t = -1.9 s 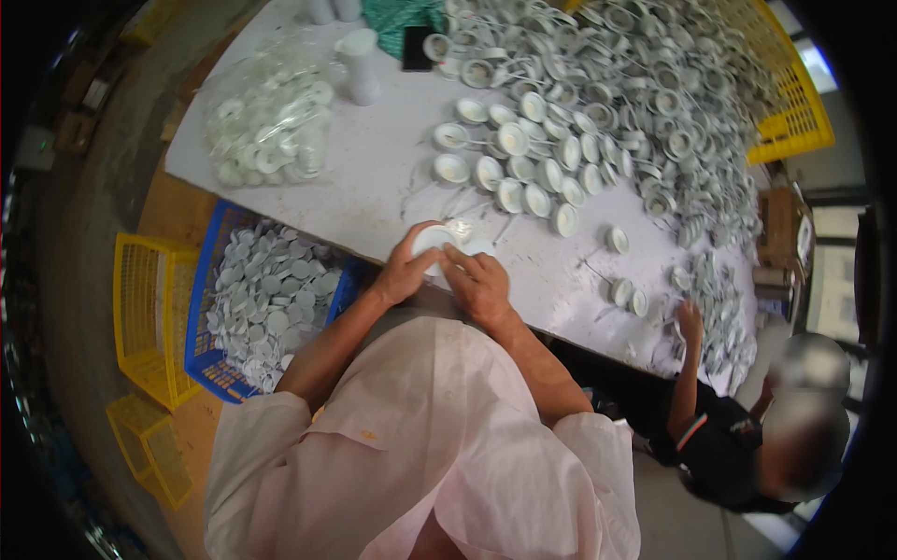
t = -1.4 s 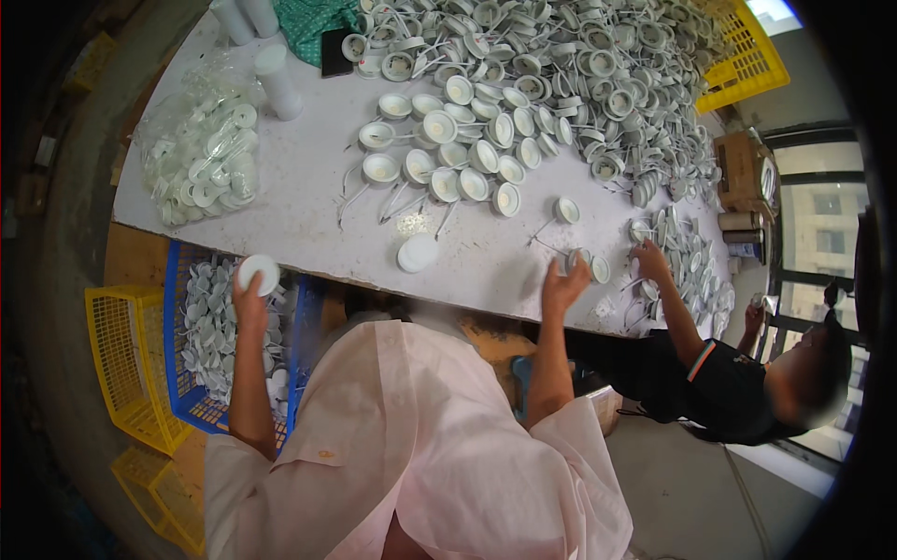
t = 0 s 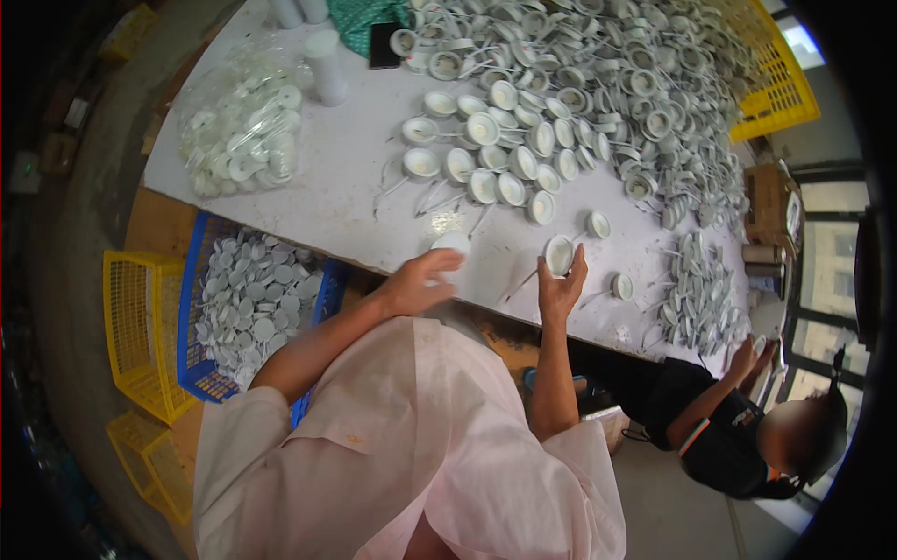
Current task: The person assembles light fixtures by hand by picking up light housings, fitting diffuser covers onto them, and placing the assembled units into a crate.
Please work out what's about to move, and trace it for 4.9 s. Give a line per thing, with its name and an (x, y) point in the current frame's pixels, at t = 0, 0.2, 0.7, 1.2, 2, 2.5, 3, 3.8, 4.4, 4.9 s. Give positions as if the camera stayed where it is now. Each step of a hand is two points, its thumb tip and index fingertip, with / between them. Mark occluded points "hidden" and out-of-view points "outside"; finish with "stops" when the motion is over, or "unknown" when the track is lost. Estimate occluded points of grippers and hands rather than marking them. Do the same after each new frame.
white round light housing with wire: (559, 255) (478, 237) (364, 233) (371, 244) (421, 239) (400, 236) (391, 232) (419, 237) (420, 243) (424, 250)
white diffuser disc: (451, 245) (451, 245) (451, 245) (457, 246) (456, 244) (455, 245) (456, 246) (449, 242) (424, 241) (427, 248)
left hand: (446, 289)/(455, 254) (467, 277)/(470, 213) (385, 258)/(375, 212) (388, 269)/(379, 224) (435, 258)/(427, 234) (414, 256)/(404, 225) (406, 255)/(394, 217) (428, 270)/(424, 211) (427, 252)/(424, 218) (427, 249)/(430, 226)
right hand: (542, 263)/(581, 249) (471, 262)/(504, 218) (467, 250)/(489, 236) (465, 248)/(477, 253) (454, 263)/(481, 222) (466, 250)/(483, 249) (475, 251)/(477, 260) (460, 241)/(466, 244) (433, 244)/(450, 242) (433, 249)/(451, 252)

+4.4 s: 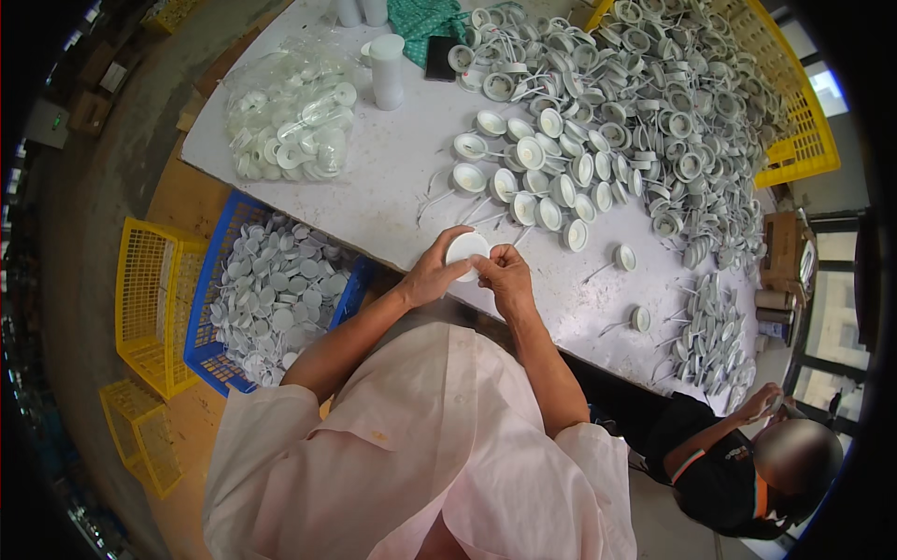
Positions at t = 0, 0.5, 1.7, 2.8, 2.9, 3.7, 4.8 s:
white round light housing with wire: (467, 255) (468, 262) (448, 260) hidden hidden hidden hidden
white round light housing with wire: (625, 258) (625, 258) (625, 258) (549, 246) (535, 240) (405, 239) (453, 255)
white diffuser disc: (468, 253) (469, 260) (447, 260) hidden hidden hidden hidden
white diffuser disc: hidden hidden hidden (490, 262) (490, 262) (492, 263) (469, 259)
left hand: (469, 264)/(469, 232) (469, 261)/(473, 240) (445, 257)/(450, 238) (305, 271)/(304, 261) (346, 260)/(344, 246) (420, 260)/(401, 226) (457, 284)/(455, 232)
right hand: (474, 258)/(490, 257) (474, 262)/(490, 268) (497, 258)/(504, 260) (532, 259)/(572, 240) (518, 259)/(559, 234) (493, 273)/(506, 276) (479, 264)/(485, 271)

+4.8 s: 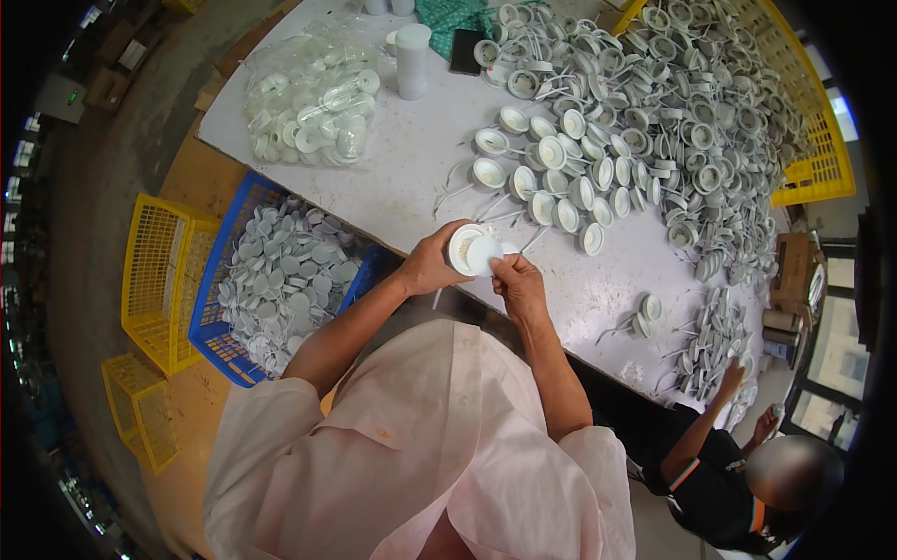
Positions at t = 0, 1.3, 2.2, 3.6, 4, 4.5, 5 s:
white round light housing with wire: (469, 249) (476, 254) (474, 259) (299, 258) hidden hidden hidden
white round light housing with wire: (641, 325) (641, 325) (641, 325) (641, 338) (570, 272) (435, 248) (412, 247)
white diffuser disc: (484, 255) (472, 252) (469, 257) (304, 259) hidden hidden hidden
left hand: (470, 278)/(472, 226) (472, 245)/(478, 233) (469, 256)/(476, 234) (306, 271)/(299, 248) (262, 265)/(244, 260) (437, 288)/(433, 234) (439, 272)/(424, 232)
right hand: (493, 260)/(499, 267) (478, 258)/(491, 261) (477, 261)/(490, 267) (630, 335)/(624, 339) (563, 291)/(563, 294) (458, 278)/(457, 269) (507, 262)/(525, 265)

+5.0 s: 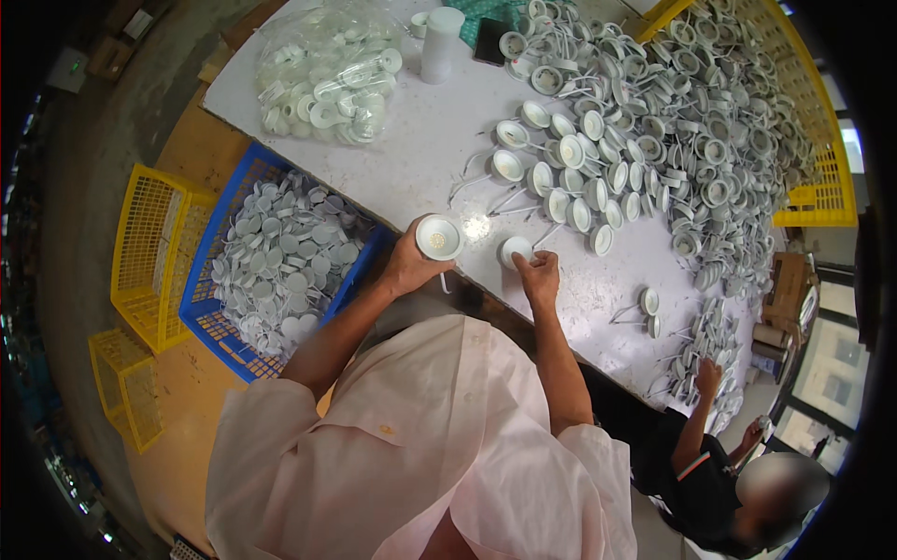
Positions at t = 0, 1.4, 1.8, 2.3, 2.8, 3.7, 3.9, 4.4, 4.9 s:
white round light housing with wire: (439, 237) (509, 250) (523, 251) (518, 247) (447, 223) hidden hidden hidden hidden
white round light housing with wire: (649, 301) (649, 301) (649, 301) (649, 301) (649, 301) (649, 301) (649, 301) (621, 270) (508, 229)
white diffuser disc: (516, 252) (529, 251) (495, 245) (490, 240) (453, 224) hidden hidden hidden hidden
left hand: (453, 263)/(440, 220) (490, 275)/(490, 227) (493, 272)/(504, 227) (489, 245)/(498, 223) (450, 217)/(455, 205) (275, 236)/(276, 229) (331, 254)/(332, 246) (466, 275)/(470, 264) (510, 262)/(501, 217)
right hand: (518, 257)/(535, 261) (537, 263)/(543, 256) (505, 278)/(505, 260) (500, 275)/(498, 254) (499, 272)/(496, 249) (581, 300)/(582, 299) (619, 314)/(624, 318) (597, 295)/(593, 300) (496, 292)/(499, 292)

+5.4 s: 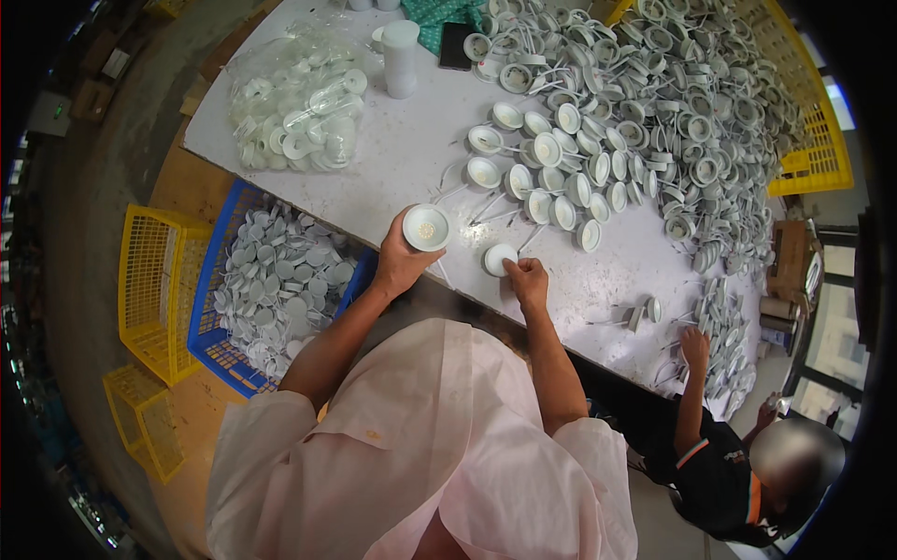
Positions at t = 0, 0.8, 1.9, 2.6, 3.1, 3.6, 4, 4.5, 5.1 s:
white round light housing with wire: (426, 228) (439, 238) (474, 253) (422, 244) (307, 259) hidden hidden hidden hidden
white round light housing with wire: (635, 319) (635, 319) (635, 319) (635, 319) (635, 319) (635, 319) (634, 316) (561, 277) (445, 263)
white diffuser disc: (500, 259) (523, 270) (474, 247) (430, 239) (311, 258) hidden hidden hidden hidden
left hand: (442, 250)/(419, 210) (450, 261)/(431, 217) (475, 254)/(477, 227) (438, 248)/(431, 218) (325, 271)/(312, 260) (285, 255)/(286, 251) (365, 274)/(367, 267) (516, 311)/(515, 267) (453, 282)/(436, 235)
right hand: (507, 261)/(519, 266) (529, 277)/(532, 280) (489, 277)/(478, 259) (488, 280)/(480, 261) (503, 295)/(500, 283) (565, 307)/(573, 304) (606, 317)/(611, 331) (533, 308)/(535, 311) (511, 264)/(522, 269)

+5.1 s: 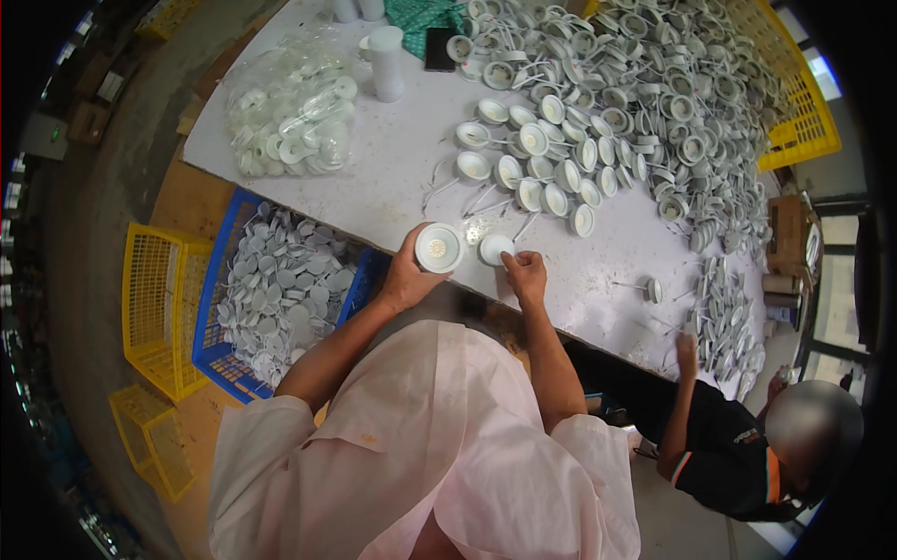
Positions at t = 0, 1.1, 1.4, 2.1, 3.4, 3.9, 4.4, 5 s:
white round light housing with wire: (439, 248) (448, 254) (456, 255) (456, 247) (315, 236) (241, 245) hidden hidden
white round light housing with wire: hidden (633, 292) (633, 292) (633, 292) (633, 292) (633, 292) (635, 294) (556, 243)
white diffuser disc: (496, 249) (519, 258) (518, 256) (458, 245) (327, 236) (242, 246) hidden hidden
left hand: (450, 271)/(431, 227) (455, 279)/(447, 235) (460, 277)/(454, 231) (461, 255)/(461, 227) (328, 230)/(331, 224) (245, 245)/(248, 243) (314, 264)/(317, 266) (508, 265)/(513, 221)
right hand: (508, 256)/(519, 260) (526, 267)/(527, 266) (526, 263)/(522, 263) (478, 278)/(468, 255) (486, 271)/(480, 251) (514, 288)/(519, 275) (623, 288)/(638, 307) (533, 259)/(575, 231)

